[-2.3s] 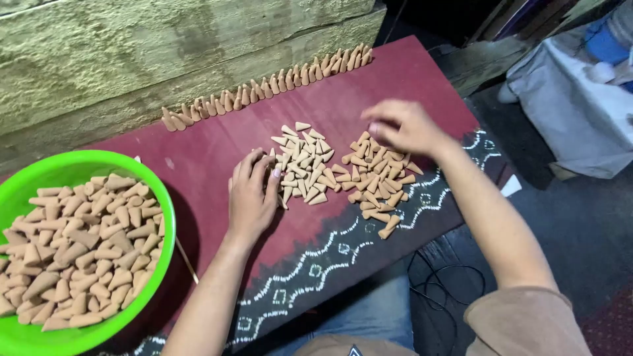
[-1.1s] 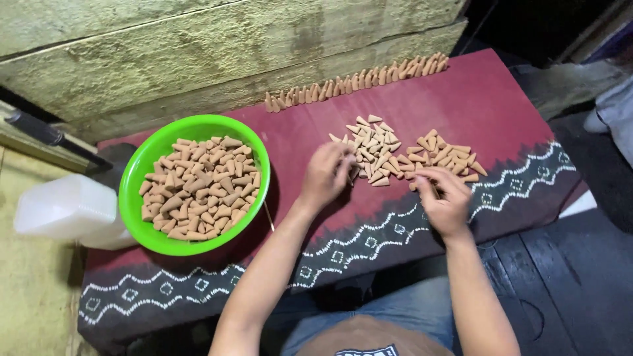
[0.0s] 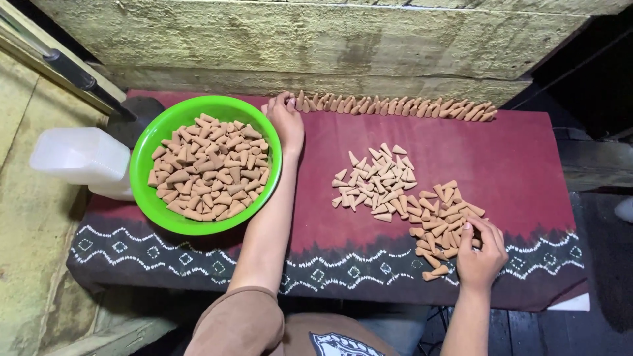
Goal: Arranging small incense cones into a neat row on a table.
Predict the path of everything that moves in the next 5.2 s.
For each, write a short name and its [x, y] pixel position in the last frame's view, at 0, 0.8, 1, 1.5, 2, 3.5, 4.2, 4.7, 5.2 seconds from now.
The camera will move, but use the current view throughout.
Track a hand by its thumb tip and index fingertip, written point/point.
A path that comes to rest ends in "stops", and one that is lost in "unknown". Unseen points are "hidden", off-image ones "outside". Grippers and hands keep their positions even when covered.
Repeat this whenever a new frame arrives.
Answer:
left hand: [291, 102]/[289, 96] [433, 214]/[438, 207] [447, 217]/[446, 206] [426, 193]/[433, 184] [275, 104]/[274, 107] [436, 226]/[434, 223] [401, 175]/[413, 177] [269, 93]/[277, 90] [268, 89]/[274, 91]

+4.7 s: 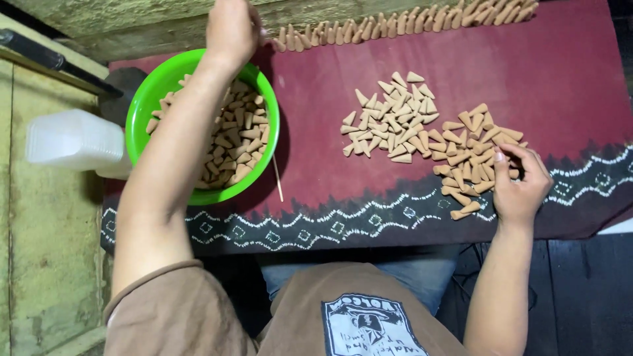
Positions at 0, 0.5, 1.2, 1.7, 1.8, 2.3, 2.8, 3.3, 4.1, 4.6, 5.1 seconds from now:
brown incense cone: [265, 40] [272, 39] [276, 41] hidden hidden hidden [271, 35] [284, 37] [284, 37] hidden hidden
brown incense cone: hidden hidden hidden hidden hidden hidden hidden hidden [458, 151] [276, 44] [274, 41]
left hand: [255, 37]/[263, 32] [254, 33]/[261, 35] [270, 41]/[277, 41] [271, 36]/[277, 42] [269, 36]/[280, 38] [263, 34]/[255, 29] [273, 35]/[257, 32] [369, 94]/[375, 87] [464, 148]/[464, 143] [261, 49]/[279, 55] [262, 42]/[262, 41]

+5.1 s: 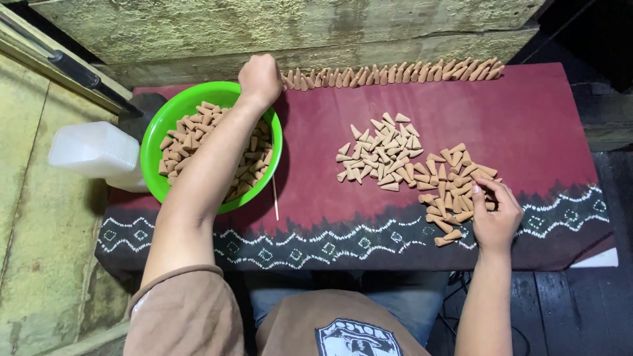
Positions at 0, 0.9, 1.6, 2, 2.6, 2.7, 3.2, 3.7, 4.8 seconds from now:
brown incense cone: hidden hidden hidden [408, 171] [348, 149] [350, 139] [387, 121] [439, 126] [477, 123]
brown incense cone: hidden hidden hidden hidden [469, 166] [470, 166] [468, 160] [490, 156] [535, 51]
left hand: [272, 81]/[272, 80] [375, 137]/[376, 129] [455, 165]/[455, 163] [405, 169]/[408, 165] [347, 149]/[351, 144] [348, 141]/[351, 134] [387, 125]/[386, 114] [435, 125]/[437, 118] [471, 121]/[472, 113]
right hand: [477, 185]/[476, 180] [478, 185]/[480, 179] [482, 186]/[482, 181] [476, 188]/[477, 181] [468, 168]/[477, 163] [470, 166]/[475, 163] [466, 166]/[471, 157] [506, 161]/[512, 154] [522, 68]/[537, 52]

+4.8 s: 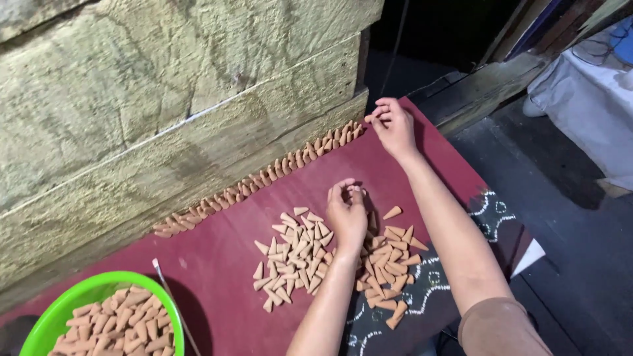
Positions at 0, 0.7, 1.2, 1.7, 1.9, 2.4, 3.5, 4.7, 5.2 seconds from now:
brown incense cone: [360, 191] [353, 187] [347, 186] [341, 176] [342, 174] [360, 156] [367, 124] stops
left hand: [353, 191]/[351, 183] [347, 186]/[338, 179] [340, 187]/[328, 181] [343, 182]/[329, 177] stops
right hand: [373, 120]/[376, 104] [366, 125]/[371, 110] [377, 118]/[376, 108] [351, 156]/[346, 145] [341, 170]/[334, 168] [363, 160]/[360, 158] [371, 131]/[370, 118] [372, 130]/[371, 118] [375, 128]/[374, 118]

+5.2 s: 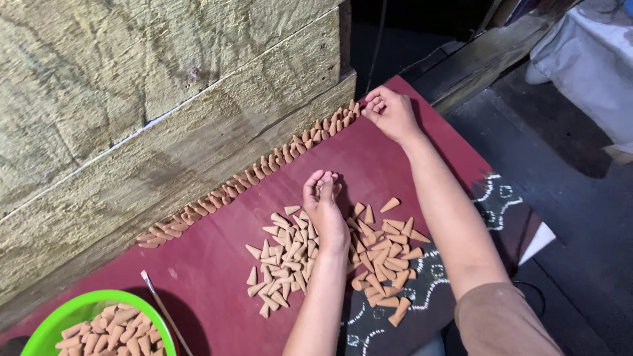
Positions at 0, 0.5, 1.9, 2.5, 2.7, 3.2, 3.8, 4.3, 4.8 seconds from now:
green bowl of incense cones: [97, 341] [97, 341] [97, 341] [97, 341] [97, 341] [97, 341] [97, 341] outside outside
brown incense cone: hidden hidden [400, 223] [251, 345] [239, 337] [213, 335] [214, 319] [215, 318] [218, 325]
left hand: [330, 178]/[321, 171] [336, 179]/[327, 171] [267, 336]/[266, 326] [247, 336]/[240, 328] [242, 340]/[236, 332] [218, 336]/[210, 326] [213, 326]/[203, 312] outside outside
right hand: [367, 113]/[365, 102] [383, 209]/[374, 202] [394, 230]/[390, 216] [261, 346]/[253, 346] [251, 335]/[244, 331] [217, 329]/[210, 326] [223, 306]/[221, 308] [225, 307]/[223, 310] [227, 314]/[224, 318]

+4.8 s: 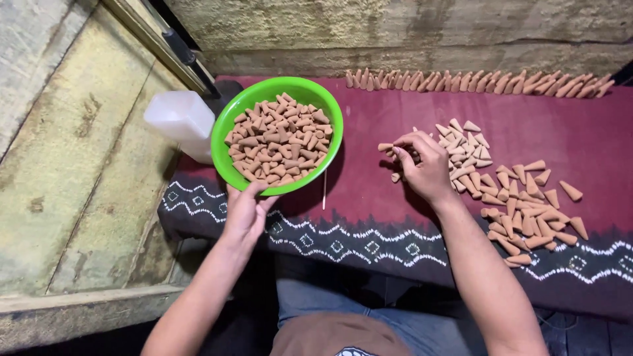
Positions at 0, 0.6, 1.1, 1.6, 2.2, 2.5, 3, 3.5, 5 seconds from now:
brown incense cone: [385, 147] [386, 143] [395, 144] [336, 73] [342, 77] [344, 74] [345, 74] [345, 74] [351, 79]
brown incense cone: hidden hidden hidden [394, 142] [388, 140] [387, 140] [385, 142] [387, 140] [344, 79]
left hand: [267, 180]/[243, 167] [317, 188]/[318, 171] [397, 154]/[391, 146] [332, 71]/[333, 70] [330, 71]/[340, 74] [330, 72]/[342, 73] [334, 71]/[343, 70] [328, 67]/[341, 71] [343, 83]/[339, 80]
right hand: [396, 145]/[394, 145] [396, 146]/[396, 144] [402, 142]/[405, 138] [401, 137]/[402, 136] [394, 137]/[396, 135] [391, 139]/[393, 136] [390, 140]/[392, 137] [391, 139]/[394, 135] [399, 139]/[402, 128]

